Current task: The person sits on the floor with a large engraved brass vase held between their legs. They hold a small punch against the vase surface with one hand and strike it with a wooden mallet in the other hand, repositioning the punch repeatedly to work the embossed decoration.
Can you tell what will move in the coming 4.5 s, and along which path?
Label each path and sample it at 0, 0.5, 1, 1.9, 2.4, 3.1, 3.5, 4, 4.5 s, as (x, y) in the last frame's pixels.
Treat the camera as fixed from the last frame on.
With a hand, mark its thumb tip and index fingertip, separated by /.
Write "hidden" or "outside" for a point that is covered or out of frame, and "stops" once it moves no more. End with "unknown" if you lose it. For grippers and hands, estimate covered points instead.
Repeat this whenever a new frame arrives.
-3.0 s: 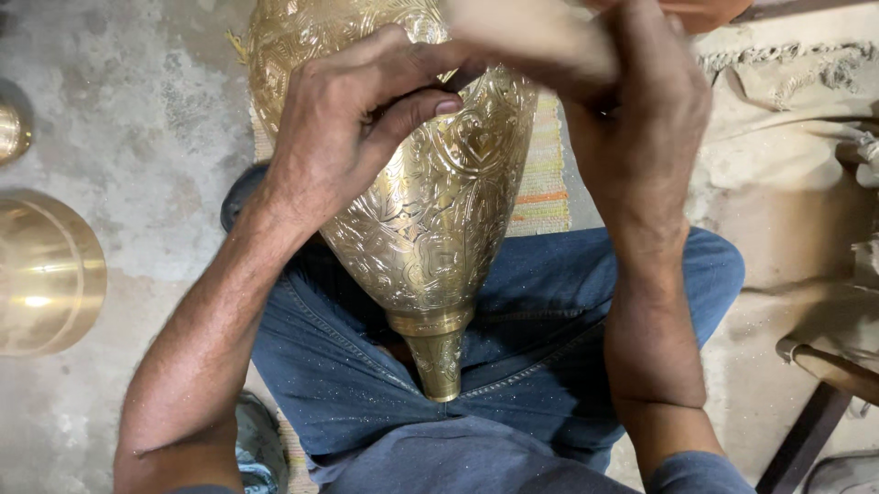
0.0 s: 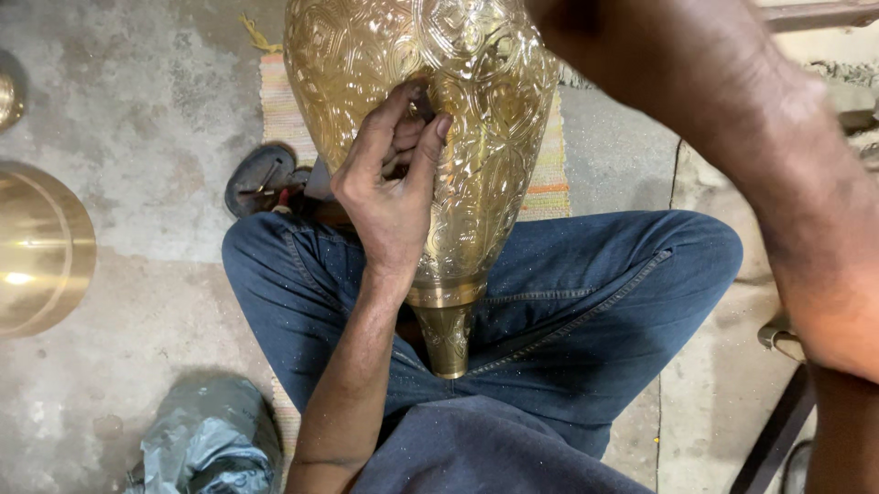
wooden mallet: hidden hidden (492, 17) (520, 16) (534, 15) (515, 16) (502, 17) (502, 10) (499, 32)
left hand: (439, 128)/(412, 96) (440, 130)/(416, 91) (445, 128)/(426, 98) (443, 129)/(420, 86) (442, 127)/(419, 86) (443, 132)/(422, 94) (441, 132)/(422, 98) (444, 130)/(427, 103) (447, 132)/(430, 101)

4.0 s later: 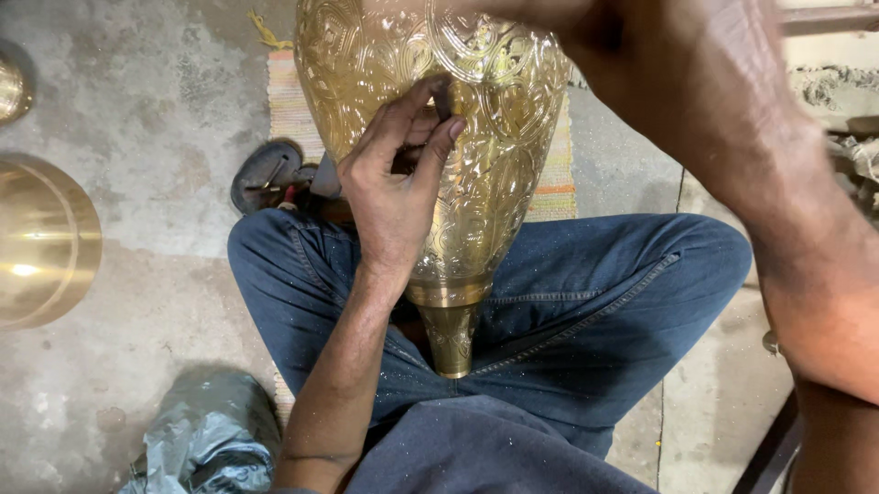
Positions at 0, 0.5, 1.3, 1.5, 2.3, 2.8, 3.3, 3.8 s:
wooden mallet: (515, 10) (512, 31) (507, 65) (548, 15) (592, 44) (620, 63) (529, 33) (541, 36)

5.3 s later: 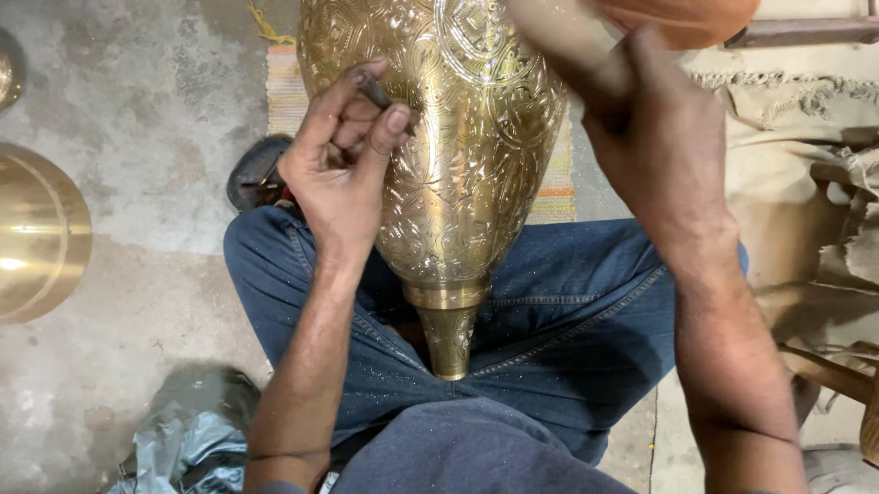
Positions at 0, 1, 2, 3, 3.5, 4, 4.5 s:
small dark metal punch: (378, 95) (476, 121) (479, 122) (480, 119) (481, 113) stops
wooden mallet: (577, 52) (571, 111) (569, 125) (732, 88) (671, 113) (706, 89) (648, 83)
left hand: (412, 120)/(397, 90) (466, 149)/(476, 107) (471, 146)/(483, 104) stops
right hand: (596, 102)/(620, 75) (606, 114)/(632, 109) (591, 133)/(611, 131) (663, 111)/(728, 86) (611, 123)/(631, 123) (617, 120)/(636, 116) (599, 123)/(622, 99)

